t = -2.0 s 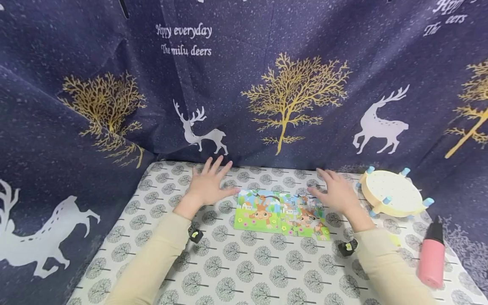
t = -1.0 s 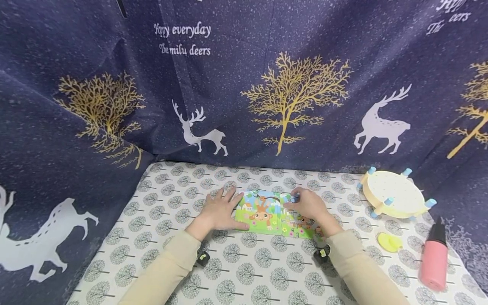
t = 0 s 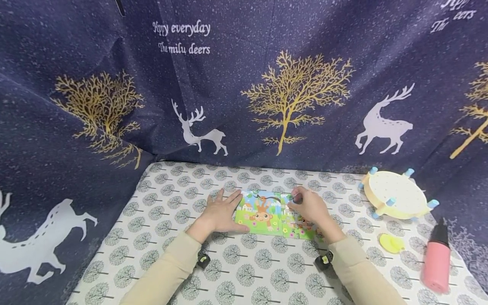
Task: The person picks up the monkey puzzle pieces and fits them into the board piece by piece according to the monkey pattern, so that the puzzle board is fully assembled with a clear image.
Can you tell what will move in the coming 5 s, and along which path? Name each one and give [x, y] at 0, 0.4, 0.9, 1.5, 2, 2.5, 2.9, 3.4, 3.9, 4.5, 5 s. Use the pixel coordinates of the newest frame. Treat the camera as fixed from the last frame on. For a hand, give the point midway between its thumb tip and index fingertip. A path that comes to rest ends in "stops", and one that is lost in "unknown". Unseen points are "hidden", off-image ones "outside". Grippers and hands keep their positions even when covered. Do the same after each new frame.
sky and leaves corner puzzle piece: [288, 199] [289, 199] [289, 199] [288, 198] [282, 195] [264, 196] [250, 196] [247, 197] stops
right hand: [290, 201] [288, 201] [288, 201] [290, 195] [286, 191] [267, 194] [254, 197] [250, 195] [250, 194] [283, 191] [302, 198]

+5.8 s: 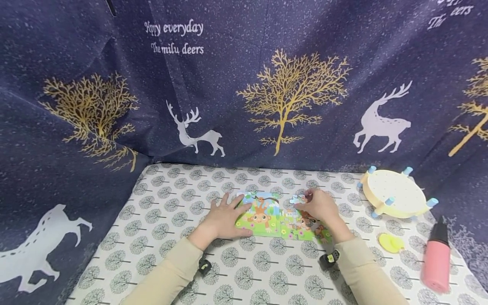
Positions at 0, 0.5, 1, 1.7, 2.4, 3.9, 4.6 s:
sky and branch puzzle piece: [298, 200] [298, 200] [297, 200] [294, 199] [264, 198] [258, 197] [258, 197]
right hand: [300, 202] [299, 200] [302, 195] [301, 194] [273, 196] [271, 196] [310, 195]

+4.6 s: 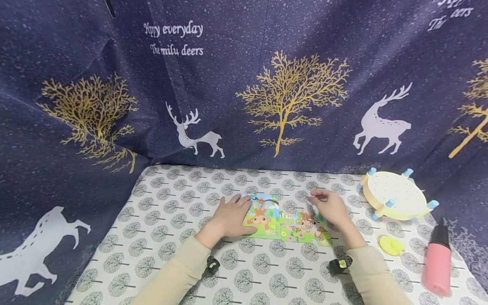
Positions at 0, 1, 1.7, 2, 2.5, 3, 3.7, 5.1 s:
sky and curved tail corner puzzle piece: [315, 203] [315, 203] [315, 203] [312, 202] [295, 200] [277, 201] [270, 202] [272, 200]
left hand: [254, 215] [265, 221] stops
right hand: [310, 197] [315, 205] [321, 199] [317, 196] [299, 197] [281, 199] [272, 200] [288, 219]

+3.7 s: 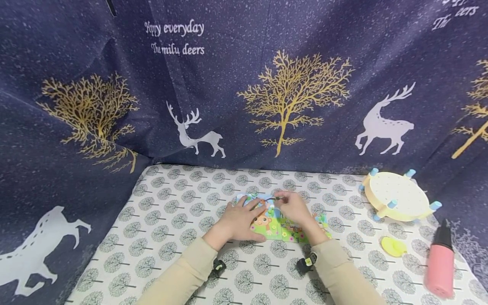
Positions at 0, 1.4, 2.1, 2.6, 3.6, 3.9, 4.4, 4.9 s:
white house puzzle piece: hidden [291, 216] [290, 216] [289, 216] [289, 216] [287, 213] [275, 211] [256, 214]
left hand: [266, 221] [276, 222] [267, 222] [249, 219] [241, 220] unknown
right hand: [273, 200] [289, 220] [291, 220] [290, 219] [292, 216] [292, 211] [278, 210] [259, 213]

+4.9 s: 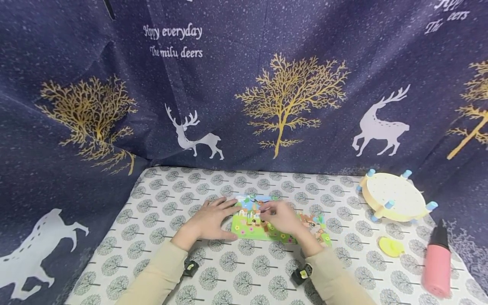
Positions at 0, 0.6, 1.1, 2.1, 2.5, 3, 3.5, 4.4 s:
white house puzzle piece: [255, 215] [245, 215] stops
right hand: [258, 214] [249, 214] [249, 213] [292, 209] [302, 213] [306, 219] [304, 222] [302, 224]

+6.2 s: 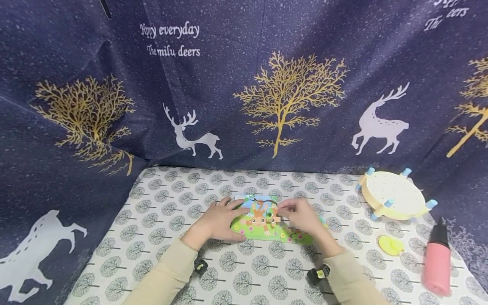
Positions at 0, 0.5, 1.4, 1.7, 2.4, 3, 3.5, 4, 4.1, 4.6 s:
monkey face puzzle piece: [272, 215] [258, 215] stops
left hand: [247, 224] [247, 223] [248, 224] [249, 224] [255, 221] [256, 220] [257, 217] [258, 224] [260, 229] [262, 234]
right hand: [276, 211] [260, 212] [267, 209] [280, 210] [299, 212] [308, 214] [315, 218] [319, 223] stops

